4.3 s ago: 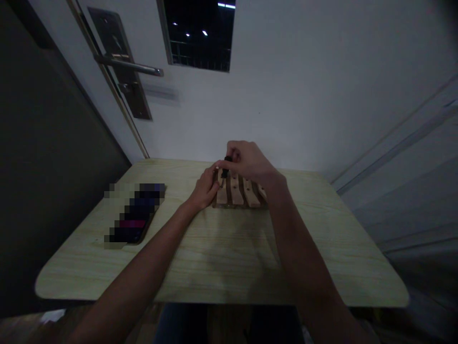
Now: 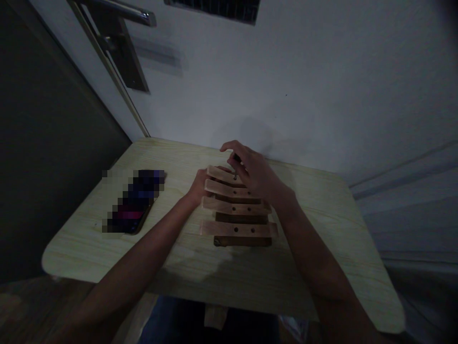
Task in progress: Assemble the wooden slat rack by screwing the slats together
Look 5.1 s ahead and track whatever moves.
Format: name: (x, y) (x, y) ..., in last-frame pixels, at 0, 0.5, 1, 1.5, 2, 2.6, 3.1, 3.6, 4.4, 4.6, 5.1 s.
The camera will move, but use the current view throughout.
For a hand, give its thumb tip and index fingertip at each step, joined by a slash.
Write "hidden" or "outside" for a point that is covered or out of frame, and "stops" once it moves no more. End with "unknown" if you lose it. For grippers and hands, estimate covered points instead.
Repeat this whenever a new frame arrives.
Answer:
stubby black screwdriver: (236, 165) (234, 158) (237, 159) (238, 158) (239, 159) (240, 159) (240, 159) (240, 160) (243, 159) stops
right hand: (233, 160)/(220, 154) (232, 165)/(224, 149) (238, 162)/(229, 145) (238, 162)/(227, 146) (237, 162)/(228, 148) (239, 160)/(228, 147) (242, 159)/(231, 146) (245, 159)/(231, 147) (239, 162)/(233, 150) (242, 160)/(233, 147) (239, 161)/(234, 152)

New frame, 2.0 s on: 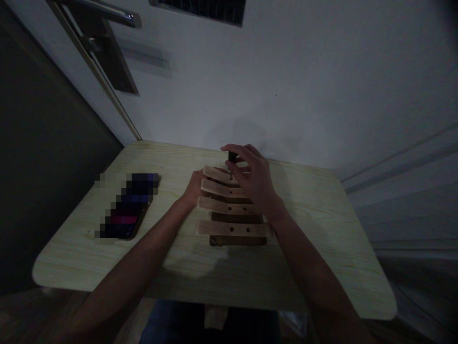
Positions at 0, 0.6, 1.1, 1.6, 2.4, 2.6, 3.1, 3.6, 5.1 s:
right hand: (230, 163)/(221, 150) (232, 161)/(220, 149) (235, 160)/(224, 147) (238, 160)/(224, 148) (232, 163)/(226, 152) (235, 161)/(225, 148) (232, 162)/(226, 153) (231, 163)/(219, 152) (235, 162)/(230, 149)

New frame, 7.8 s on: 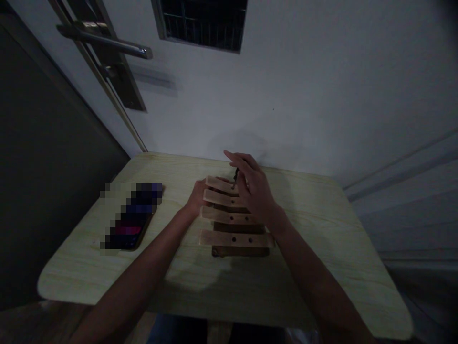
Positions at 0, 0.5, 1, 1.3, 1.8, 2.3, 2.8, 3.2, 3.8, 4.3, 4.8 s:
left hand: (221, 189)/(227, 184) (220, 189)/(225, 189) (219, 189)/(224, 191) (220, 190)/(227, 185) (220, 189)/(223, 192) (220, 190)/(222, 194) (221, 189)/(226, 187) (220, 192)/(222, 196) (219, 192)/(220, 197) (220, 189)/(226, 187) (220, 191)/(226, 191)
right hand: (240, 175)/(223, 151) (232, 175)/(222, 160) (232, 174)/(220, 163) (238, 176)/(220, 161) (229, 174)/(219, 163) (228, 175)/(221, 150) (234, 175)/(222, 149) (228, 176)/(217, 158) (230, 174)/(221, 155) (234, 175)/(220, 152) (230, 172)/(223, 166)

